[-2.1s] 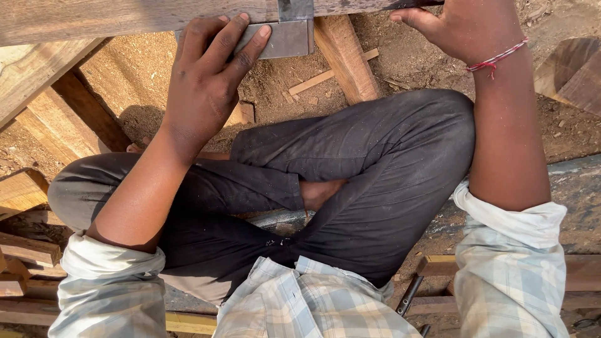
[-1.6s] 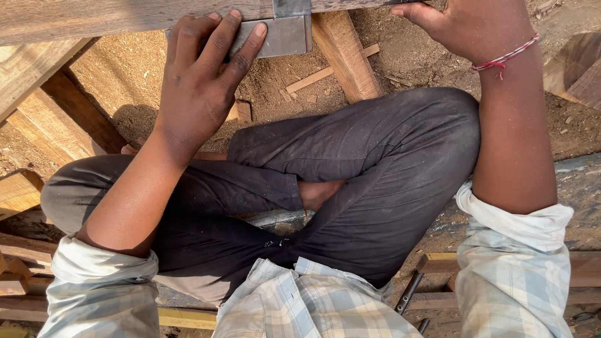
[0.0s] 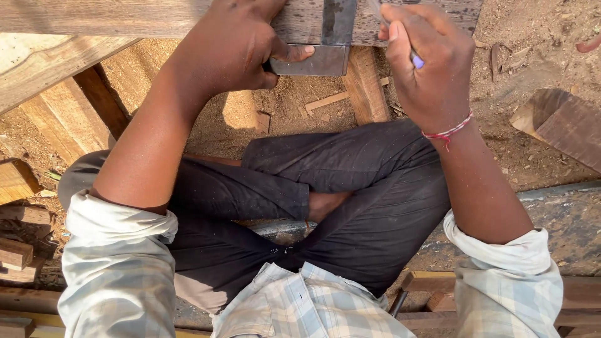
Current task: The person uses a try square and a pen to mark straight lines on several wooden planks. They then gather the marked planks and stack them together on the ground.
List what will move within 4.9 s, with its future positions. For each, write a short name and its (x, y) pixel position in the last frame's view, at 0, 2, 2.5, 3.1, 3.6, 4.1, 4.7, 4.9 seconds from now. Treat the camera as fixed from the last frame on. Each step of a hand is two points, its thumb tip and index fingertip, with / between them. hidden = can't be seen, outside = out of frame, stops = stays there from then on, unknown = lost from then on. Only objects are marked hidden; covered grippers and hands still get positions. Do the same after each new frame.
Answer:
metal try square: (329, 52) (327, 49) (333, 49) (336, 54) (338, 49) (149, 55) (23, 37) (14, 5)
ballpoint pen with blue ends: (396, 36) hidden hidden (429, 54) (415, 97) (304, 37) outside outside
grey-brown plank with a dark-stained end: (160, 17) (160, 17) (160, 17) (160, 17) (160, 17) (155, 9) (151, 3) (170, 13)
left hand: (272, 85)/(301, 56) (272, 71)/(313, 45) (280, 72)/(315, 46) (280, 82)/(307, 54) (281, 80)/(308, 50) (172, 77)/(177, 58) (56, 58)/(47, 52) (62, 46)/(52, 32)

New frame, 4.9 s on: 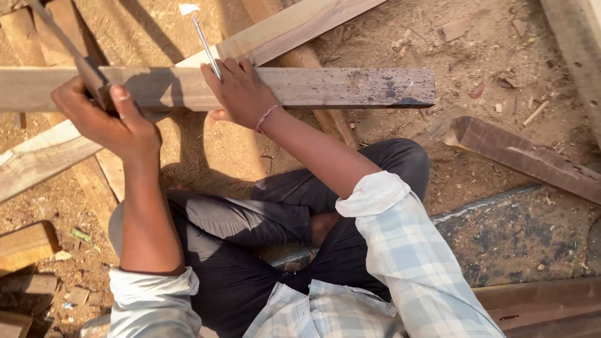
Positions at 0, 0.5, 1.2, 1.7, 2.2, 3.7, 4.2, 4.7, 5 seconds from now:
metal try square: (85, 66) (84, 64) (216, 6) (212, 23) (209, 40) (79, 47) (165, 2) (212, 29) (227, 65)
ballpoint pen with blue ends: (207, 47) (455, 27) (342, 35) (298, 15) (300, 20) (298, 33) (438, 7) (451, 3) (456, 4)
grey-brown plank with a dark-stained end: (174, 88) (303, 85) (322, 64) (348, 47) (322, 58) (358, 58) (426, 45) (424, 35) (393, 37)
left hand: (113, 90)/(101, 87) (103, 76)/(86, 76) (221, 49)/(198, 45) unknown
right hand: (215, 120)/(209, 60) (422, 80)/(434, 40) (325, 87)/(329, 51) (284, 84)/(289, 32) (299, 68)/(295, 43) (323, 74)/(315, 47) (425, 66)/(422, 23) (433, 61)/(430, 10) (433, 60)/(434, 6)

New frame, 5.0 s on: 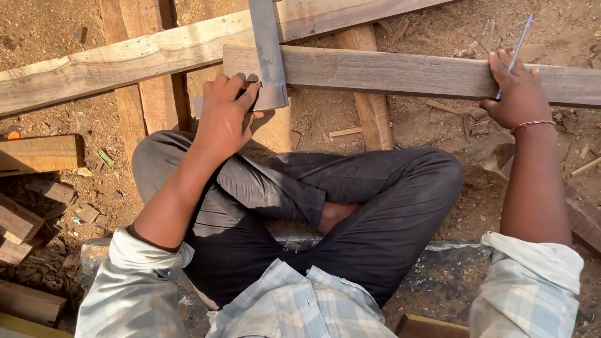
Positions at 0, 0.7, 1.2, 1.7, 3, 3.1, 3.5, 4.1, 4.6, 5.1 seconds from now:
metal try square: (269, 70) (291, 74) (292, 76) (292, 74) (286, 75) (283, 74) (285, 72) (289, 75) stops
ballpoint pen with blue ends: (515, 56) (415, 46) (406, 51) (405, 51) (325, 52) (319, 49) (318, 99) (341, 91) (366, 60) (366, 62)
grey-brown plank with a dark-stained end: (441, 75) (374, 57) (370, 57) (371, 56) (369, 56) (369, 56) (369, 56) (369, 56) (390, 60) (400, 61)
left hand: (257, 111)/(255, 81) (258, 103)/(287, 80) (261, 101)/(287, 78) (260, 98)/(287, 77) (256, 104)/(279, 79) (256, 104)/(278, 78) (257, 101)/(279, 78) (258, 102)/(281, 78) (259, 99)/(287, 83) (261, 100)/(286, 86)
right hand: (477, 107)/(491, 53) (364, 94)/(403, 33) (357, 90)/(397, 30) (360, 93)/(394, 33) (324, 48)/(314, 38) (319, 47)/(307, 42) (318, 87)/(306, 90) (336, 91)/(324, 90) (341, 83)/(357, 59) (341, 84)/(356, 58)

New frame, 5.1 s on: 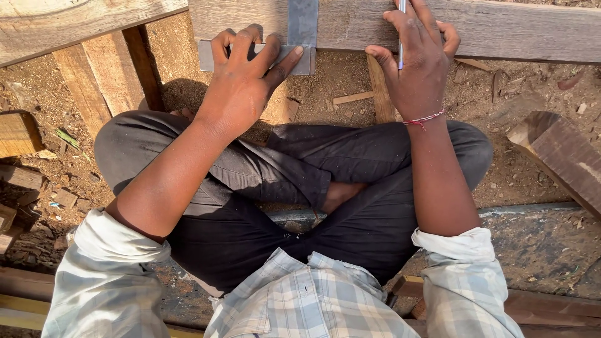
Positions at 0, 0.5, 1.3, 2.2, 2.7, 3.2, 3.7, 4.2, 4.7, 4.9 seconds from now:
metal try square: (301, 39) (300, 39) (300, 35) outside outside outside stops
ballpoint pen with blue ends: (402, 23) (402, 26) (347, 107) hidden hidden outside hidden outside (177, 167) (226, 112)
grey-brown plank with a dark-stained end: (455, 28) (463, 32) (431, 27) (473, 22) (529, 37) (572, 112) hidden outside outside outside
left hand: (267, 71)/(298, 53) (267, 71)/(297, 51) (266, 72)/(295, 45) (153, 15)/outside (265, 52)/outside (227, 125)/(185, 58) (156, 178)/(90, 201) outside outside outside
right hand: (367, 52)/(389, 16) (366, 54)/(390, 14) (352, 98)/(337, 92) (571, 42)/(582, 63) (544, 22)/(527, 12) outside unknown

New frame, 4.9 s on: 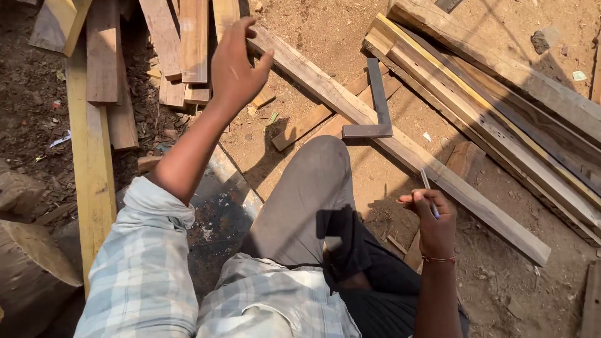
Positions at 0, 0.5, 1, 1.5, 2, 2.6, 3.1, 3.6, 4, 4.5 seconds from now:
metal try square: (382, 113) (380, 106) (389, 107) (412, 106) (405, 100) (235, 129) (202, 169) (221, 201) stops
ballpoint pen with blue ends: (429, 192) (439, 176) (418, 141) (420, 142) (421, 143) (416, 168) (429, 168) (441, 211) (439, 237) (421, 201)
long pale plank: (394, 143) (394, 143) (394, 144) (386, 140) (391, 142) (399, 151) (408, 160) stops
short orange-tan plank: (225, 14) (225, 14) (225, 14) (225, 14) (225, 14) (225, 14) (225, 14) outside outside (190, 0)
left hand: (273, 53)/(254, 24) (367, 134)/(370, 118) (378, 141)/(377, 129) (396, 144)/(391, 124) (395, 139)/(392, 121) (266, 161)/(243, 159) (236, 188)/(218, 190) (267, 108)/(263, 98) (241, 96)/(240, 96) (155, 92)/(152, 86)
right hand: (419, 194)/(414, 194) (411, 180)/(427, 169) (393, 162)/(411, 144) (389, 165)/(408, 157) (392, 167)/(411, 162) (383, 185)/(402, 166) (397, 175)/(412, 162) (416, 215)/(424, 202) (419, 241)/(424, 229) (406, 206)/(418, 197)

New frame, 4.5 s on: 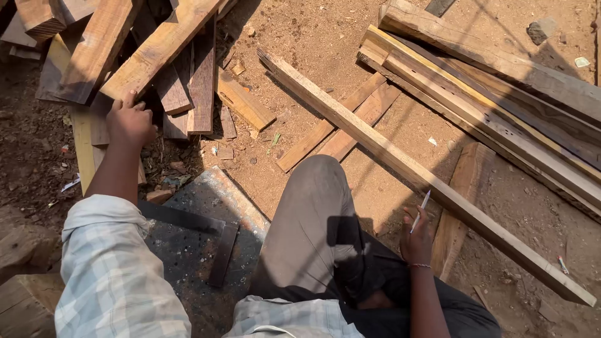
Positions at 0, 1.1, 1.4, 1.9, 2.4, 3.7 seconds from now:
ballpoint pen with blue ends: (421, 210) outside outside hidden hidden hidden
long pale plank: (408, 167) (408, 167) (401, 173) (400, 167) (398, 165) (391, 162)
short orange-tan plank: (169, 39) hidden hidden hidden hidden (146, 21)
long plank with dark holes and patches: (488, 122) (488, 122) (488, 122) (488, 122) (537, 90) (497, 102)
left hand: (149, 128)/(146, 121) (349, 161)/(356, 139) (376, 172)/(383, 142) (381, 172)/(385, 141) (378, 178)/(387, 144) (377, 171)/(389, 152)
right hand: (406, 217)/(418, 206) outside outside (472, 295)/(486, 307) (447, 125)/(465, 102) (391, 90)/(391, 79)

